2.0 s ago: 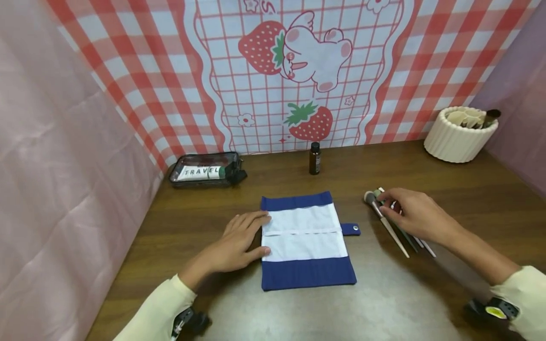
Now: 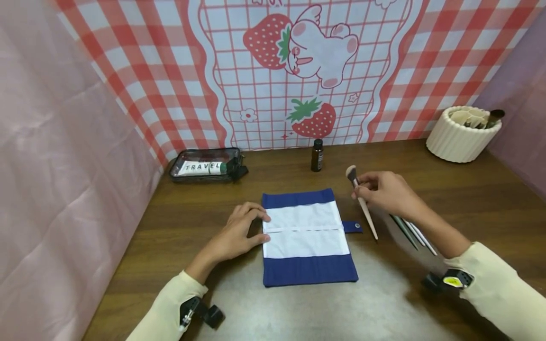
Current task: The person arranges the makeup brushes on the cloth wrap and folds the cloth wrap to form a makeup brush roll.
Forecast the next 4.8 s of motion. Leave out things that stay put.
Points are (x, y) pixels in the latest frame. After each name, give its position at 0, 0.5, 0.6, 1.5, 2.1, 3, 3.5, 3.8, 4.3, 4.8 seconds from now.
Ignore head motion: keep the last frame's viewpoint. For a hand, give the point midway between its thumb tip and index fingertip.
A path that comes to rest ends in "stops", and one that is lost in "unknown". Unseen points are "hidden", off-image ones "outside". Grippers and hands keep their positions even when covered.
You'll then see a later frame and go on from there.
cream-handled powder brush with gray bristles: (363, 203) (343, 194) (338, 193) (296, 190) (280, 192) (275, 207) (275, 211) (274, 211) (274, 212) (273, 219)
right hand: (354, 187) (335, 179) (330, 178) (295, 174) (282, 178) (274, 189) (273, 195) (273, 191) (272, 194) (271, 198)

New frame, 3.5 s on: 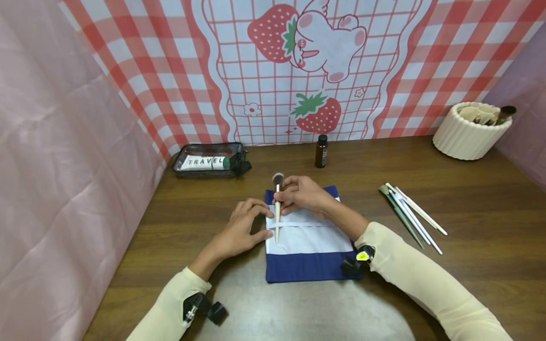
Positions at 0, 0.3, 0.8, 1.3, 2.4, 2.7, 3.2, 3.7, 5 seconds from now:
cream-handled powder brush with gray bristles: (278, 207) (277, 207) (277, 209) (276, 215) (276, 225) (276, 227) stops
right hand: (276, 192) (277, 187) (276, 190) (275, 195) (276, 206) (276, 209) (275, 212) (300, 191) (384, 203)

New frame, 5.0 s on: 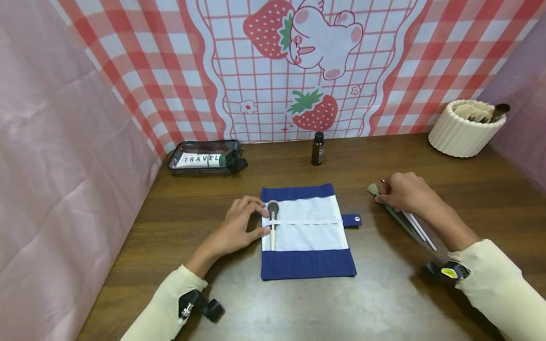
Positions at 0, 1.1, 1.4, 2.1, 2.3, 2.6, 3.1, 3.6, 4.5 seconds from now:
green makeup brush: (395, 214) (366, 192) (349, 186) (315, 179) (309, 179) (300, 181) (291, 188) (291, 201) (292, 207)
right hand: (379, 201) (358, 173) (343, 167) (311, 160) (305, 160) (297, 162) (289, 170) (287, 182) (290, 184)

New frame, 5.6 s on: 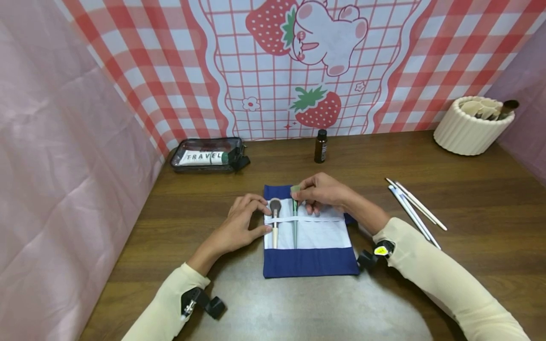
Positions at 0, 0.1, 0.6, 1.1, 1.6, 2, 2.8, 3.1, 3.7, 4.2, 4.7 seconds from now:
thin pale lavender makeup brush: (409, 213) (409, 213) (409, 213) (409, 213) (409, 213) (409, 213) (410, 213) (406, 211) (387, 191) (369, 177) (349, 175)
right hand: (293, 196) (293, 197) (292, 202) (292, 203) (327, 183) (370, 183) (393, 200) (391, 199) (378, 175) (364, 161) (346, 157)

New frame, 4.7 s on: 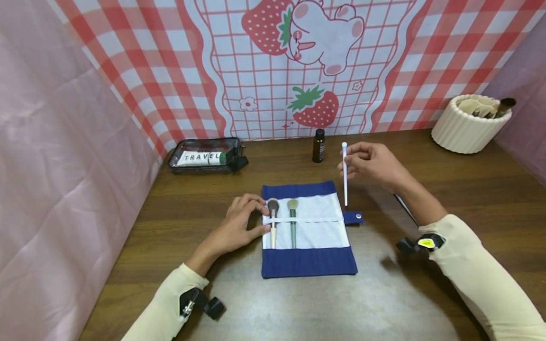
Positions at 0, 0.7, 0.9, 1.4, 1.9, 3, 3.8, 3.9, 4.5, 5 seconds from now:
thin pale lavender makeup brush: (346, 174) (321, 180) (316, 180) (309, 186) (306, 199) (306, 212) (306, 223) (306, 224) (308, 229) (308, 229)
right hand: (344, 156) (321, 161) (317, 163) (310, 168) (307, 180) (303, 188) (303, 203) (304, 205) (313, 198) (370, 186)

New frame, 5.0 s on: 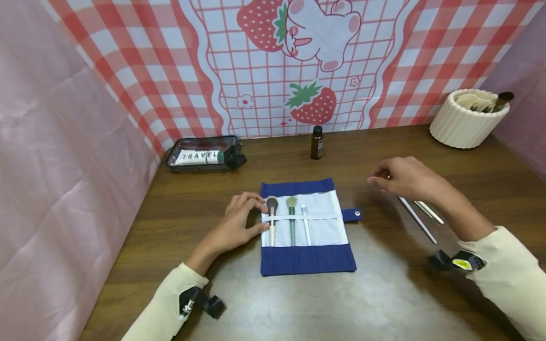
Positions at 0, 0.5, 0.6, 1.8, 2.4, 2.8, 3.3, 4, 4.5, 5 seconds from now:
long pale lavender brush with rounded white tip: (414, 215) (414, 215) (413, 215) (374, 179) (339, 172) (322, 177) (314, 185) (313, 206) (315, 211) (316, 217)
right hand: (368, 182) (397, 196) (397, 199) (367, 161) (340, 150) (324, 155) (316, 164) (311, 180) (313, 181) (314, 191)

